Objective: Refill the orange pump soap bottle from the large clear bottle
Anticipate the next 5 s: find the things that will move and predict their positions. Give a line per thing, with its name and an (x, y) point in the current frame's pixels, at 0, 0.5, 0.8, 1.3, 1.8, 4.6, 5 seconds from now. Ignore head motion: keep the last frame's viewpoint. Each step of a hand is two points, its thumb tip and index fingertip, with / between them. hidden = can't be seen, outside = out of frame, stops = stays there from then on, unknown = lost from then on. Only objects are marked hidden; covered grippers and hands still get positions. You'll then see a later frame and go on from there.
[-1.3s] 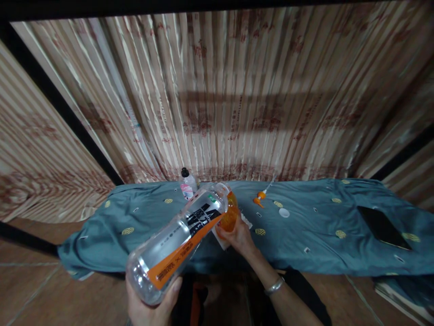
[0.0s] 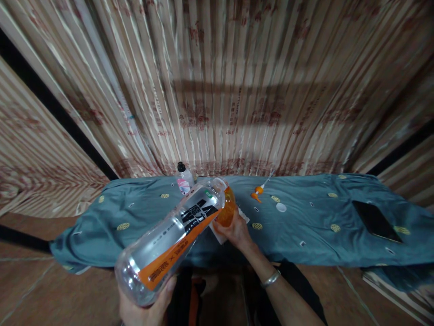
left hand: (170, 264)/(137, 250) (169, 267)/(141, 254) (169, 263)/(140, 249) (167, 260)/(143, 245) (167, 260)/(140, 246) (168, 271)/(140, 259) (171, 270)/(138, 256)

